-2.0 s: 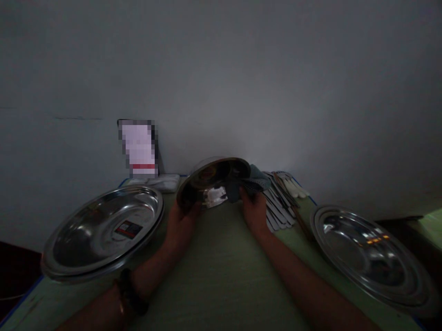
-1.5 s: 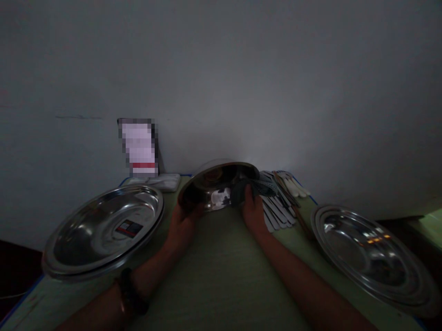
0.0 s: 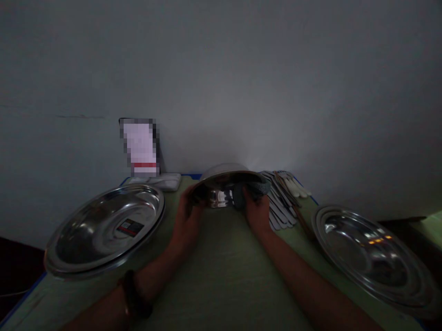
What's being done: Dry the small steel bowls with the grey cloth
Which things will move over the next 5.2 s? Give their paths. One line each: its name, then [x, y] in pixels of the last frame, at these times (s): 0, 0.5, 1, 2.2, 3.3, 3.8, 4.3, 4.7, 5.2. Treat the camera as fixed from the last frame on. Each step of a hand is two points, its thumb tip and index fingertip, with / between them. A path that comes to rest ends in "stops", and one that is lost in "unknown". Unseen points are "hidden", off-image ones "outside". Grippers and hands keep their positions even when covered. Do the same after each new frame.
small steel bowl: [227, 185] [222, 184] [221, 182] [213, 183] [224, 186] [220, 184] stops
grey cloth: [250, 188] [246, 190] [248, 186] [241, 190] [259, 179] [245, 187] [248, 185] [256, 180] [255, 178]
left hand: [204, 199]/[198, 186] [206, 200]/[202, 189] [210, 204]/[203, 192] [206, 204]/[203, 197] [205, 198]/[198, 184] [204, 196]/[205, 196] [203, 198]/[204, 192] [198, 195]/[195, 182] [201, 196]/[194, 182]
right hand: [242, 187]/[242, 184] [240, 188]/[240, 186] [242, 187]/[242, 188] [236, 186]/[231, 187] [244, 187]/[240, 185] [239, 187]/[238, 197] [239, 188]/[237, 191] [243, 187]/[241, 186] [243, 190]/[240, 185]

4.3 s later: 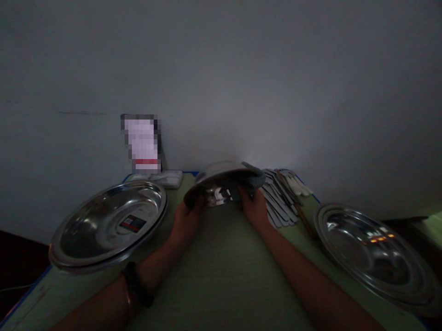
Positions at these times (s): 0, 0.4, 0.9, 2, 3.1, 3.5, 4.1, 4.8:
grey cloth: [249, 182] [258, 177] [257, 176] [253, 179] [256, 180] [255, 180] [249, 184] [254, 181]
left hand: [205, 194]/[206, 189] [200, 191]/[197, 179] [203, 193]/[196, 179] [196, 189]/[197, 183] [200, 190]/[202, 186] [200, 192]/[196, 179] [204, 191]/[205, 187] [212, 201]/[209, 186]
right hand: [241, 185]/[238, 188] [245, 184]/[242, 184] [244, 187]/[241, 183] [240, 185]/[239, 185] [242, 186]/[240, 182] [241, 187]/[241, 178] [241, 185]/[246, 179] [246, 185]/[247, 182]

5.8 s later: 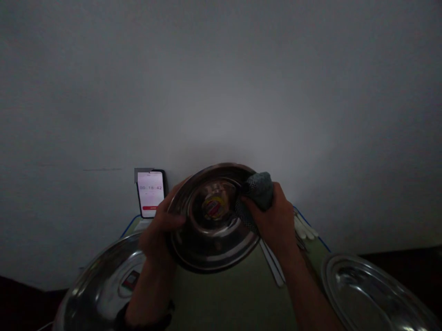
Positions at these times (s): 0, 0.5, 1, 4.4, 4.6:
small steel bowl: [214, 216] [217, 198] [211, 224] [205, 211] [210, 201]
grey cloth: [254, 195] [240, 205] [255, 199] [254, 192] [247, 198]
left hand: [184, 216]/[195, 183] [208, 215]/[187, 184] [188, 215]/[194, 184] unknown
right hand: [244, 195]/[256, 191] [231, 198]/[230, 204] [245, 197]/[251, 188] [244, 198]/[247, 193] [240, 204]/[245, 194]

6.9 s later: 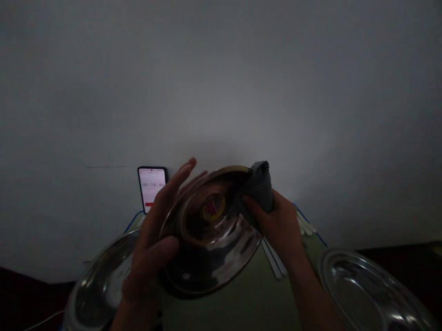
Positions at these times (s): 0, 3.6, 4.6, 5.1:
small steel bowl: [211, 227] [213, 204] [209, 197] [221, 218]
grey cloth: [256, 190] [248, 196] [249, 199] [261, 192]
right hand: [245, 197]/[249, 198] [239, 201]/[240, 196] [240, 206]/[242, 200] [246, 202]/[258, 192]

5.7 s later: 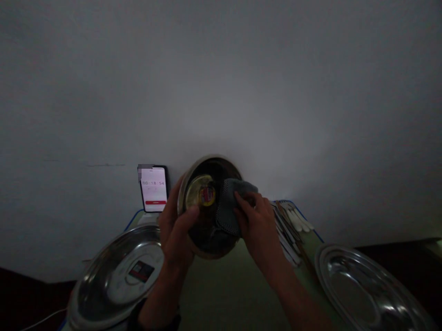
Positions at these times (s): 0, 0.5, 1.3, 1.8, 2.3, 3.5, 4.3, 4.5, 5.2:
small steel bowl: [209, 205] [246, 223] [220, 205] [242, 221] [214, 203] hidden [229, 212] [236, 255] [219, 194]
grey cloth: [233, 204] [236, 199] [206, 232] [236, 199] [203, 227] [217, 220] [271, 196] [262, 204] [262, 196]
left hand: [196, 204]/[188, 176] [227, 209]/[230, 184] [198, 196]/[200, 173] [225, 201]/[227, 179] [186, 185]/[182, 167] [216, 214]/[215, 237] unknown
right hand: [239, 208]/[235, 192] [241, 204]/[239, 183] [203, 250]/[189, 212] [224, 222]/[227, 191] [211, 252]/[199, 246] [218, 228]/[219, 197] [266, 185]/[254, 184] [259, 195]/[251, 202] [266, 180]/[256, 176]

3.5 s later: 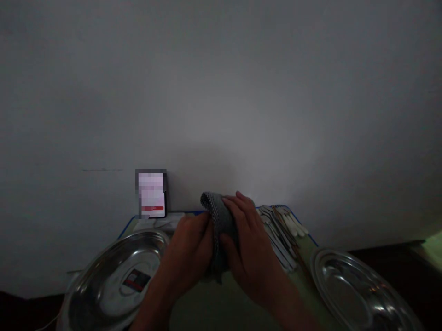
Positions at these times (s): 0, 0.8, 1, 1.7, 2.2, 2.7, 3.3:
small steel bowl: hidden [228, 217] [236, 259] [219, 200] [224, 209] [223, 226] [227, 202]
grey cloth: [218, 225] [268, 201] [260, 209] [260, 202] [266, 187] [259, 198] [270, 201]
right hand: [219, 233]/[219, 203] [264, 191]/[252, 190] [258, 201]/[249, 207] [264, 186]/[253, 182] [267, 186]/[254, 185] [260, 186]/[248, 187] [266, 185]/[255, 184]

